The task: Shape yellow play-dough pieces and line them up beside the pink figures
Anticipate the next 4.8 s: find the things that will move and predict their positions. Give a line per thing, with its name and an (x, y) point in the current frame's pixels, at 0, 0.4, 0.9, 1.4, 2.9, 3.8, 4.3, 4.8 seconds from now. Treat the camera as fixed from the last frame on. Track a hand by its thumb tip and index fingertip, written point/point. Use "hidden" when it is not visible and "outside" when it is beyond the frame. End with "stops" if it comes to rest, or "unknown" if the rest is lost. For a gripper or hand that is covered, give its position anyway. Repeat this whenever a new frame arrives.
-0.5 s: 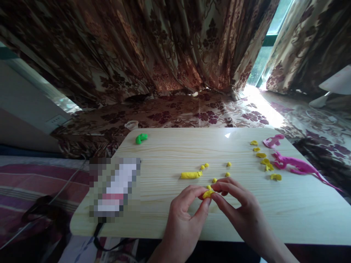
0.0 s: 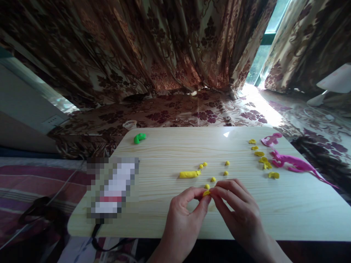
yellow play-dough petal: (207, 193) (207, 191) (210, 193) (209, 196) (212, 201) (210, 194) (208, 191) (209, 192)
left hand: (209, 196)/(213, 194) (209, 194)/(211, 191) (212, 197)/(212, 190) (213, 200)/(212, 195) (215, 206)/(219, 196) (214, 197)/(213, 190) (212, 194)/(210, 188) (213, 194)/(211, 189)
right hand: (217, 198)/(209, 193) (216, 195)/(213, 196) (218, 194)/(210, 190) (218, 199)/(211, 199) (220, 203)/(214, 208) (217, 197)/(212, 193) (216, 195)/(214, 190) (217, 197)/(213, 185)

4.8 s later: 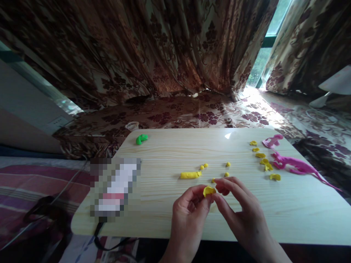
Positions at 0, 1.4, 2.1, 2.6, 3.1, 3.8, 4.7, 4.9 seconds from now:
yellow play-dough petal: (209, 191) (215, 190) (221, 190) (221, 189) (223, 189) (226, 186) stops
left hand: (213, 194)/(211, 189) (216, 193)/(215, 189) (223, 193)/(221, 189) (222, 193)/(221, 189) (223, 195)/(224, 186) (222, 193)/(223, 190) (223, 198)/(226, 189) (225, 198)/(226, 186)
right hand: (217, 196)/(213, 185) (224, 196)/(220, 190) (229, 195)/(229, 189) (229, 197)/(226, 197) (229, 196)/(228, 192) (228, 190)/(224, 188) (228, 189)/(223, 190) (229, 189)/(223, 192)

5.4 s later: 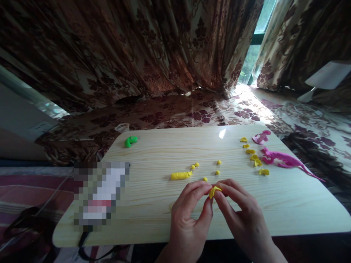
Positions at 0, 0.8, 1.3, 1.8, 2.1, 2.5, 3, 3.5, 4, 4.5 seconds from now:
yellow play-dough petal: (214, 191) (213, 193) (210, 195) (211, 195) (208, 191) (209, 189) (216, 188) (273, 181) (271, 175) (270, 176)
left hand: (209, 200)/(214, 190) (213, 199)/(212, 192) (216, 198)/(213, 194) (213, 198)/(206, 185) (213, 195)/(210, 188) (212, 193)/(205, 188) (216, 192)/(215, 190) (248, 193)/(252, 188) (269, 179)/(270, 178) (268, 177)/(266, 180)
right hand: (216, 196)/(210, 190) (224, 198)/(218, 189) (223, 201)/(213, 194) (223, 197)/(219, 194) (221, 198)/(217, 195) (219, 195)/(218, 196) (226, 197)/(227, 189) (280, 182)/(275, 181) (276, 179)/(271, 173) (275, 178)/(270, 177)

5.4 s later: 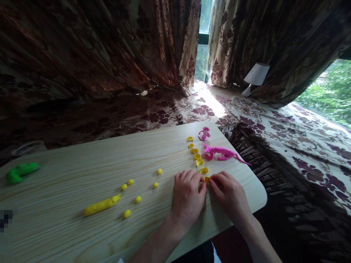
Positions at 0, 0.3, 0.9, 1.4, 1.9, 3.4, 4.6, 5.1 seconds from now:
yellow play-dough petal: (207, 180) (207, 185) (174, 198) (153, 203) (158, 196) (206, 177) (206, 177) (166, 208)
left hand: (204, 183)/(205, 184) (202, 191)/(204, 191) (169, 205)/(173, 194) (148, 210)/(152, 201) (153, 204)/(157, 194) (202, 181)/(204, 182) (197, 188)/(199, 187) (159, 216)/(165, 206)
right hand: (212, 180)/(210, 183) (209, 189)/(207, 184) (172, 205)/(170, 201) (149, 211)/(148, 210) (157, 207)/(158, 202) (212, 180)/(209, 178) (209, 181)/(210, 177) (166, 211)/(168, 212)

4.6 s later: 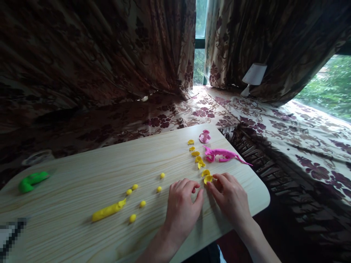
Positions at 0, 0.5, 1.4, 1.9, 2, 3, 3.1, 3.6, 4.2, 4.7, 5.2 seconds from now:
yellow play-dough petal: (208, 180) (169, 212) (108, 240) (106, 242) (103, 243) (88, 259) (91, 255) (98, 251) (93, 244) (81, 253) (83, 239)
left hand: (199, 190)/(201, 190) (163, 219)/(168, 210) (115, 247)/(119, 235) (114, 247)/(114, 238) (111, 249)/(113, 237) (100, 256)/(99, 249) (102, 256)/(100, 249) (103, 253)/(108, 243) (97, 252)/(104, 234) (99, 254)/(108, 235) (85, 247)/(90, 234)
right hand: (211, 183)/(212, 179) (169, 214)/(171, 215) (113, 241)/(107, 245) (106, 250)/(103, 253) (106, 249)/(104, 252) (106, 262)/outside (107, 262)/outside outside (106, 250)/(90, 255) (100, 259)/outside (101, 249)/(84, 251)

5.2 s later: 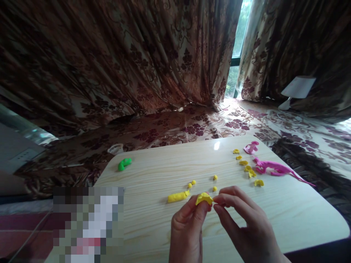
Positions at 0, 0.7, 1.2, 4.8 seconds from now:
yellow play-dough petal: (204, 199) (210, 198) (210, 197) (230, 144)
right hand: (219, 207)/(214, 203) (210, 211)/(208, 198) (211, 208)/(208, 201) (245, 189)/(237, 186)

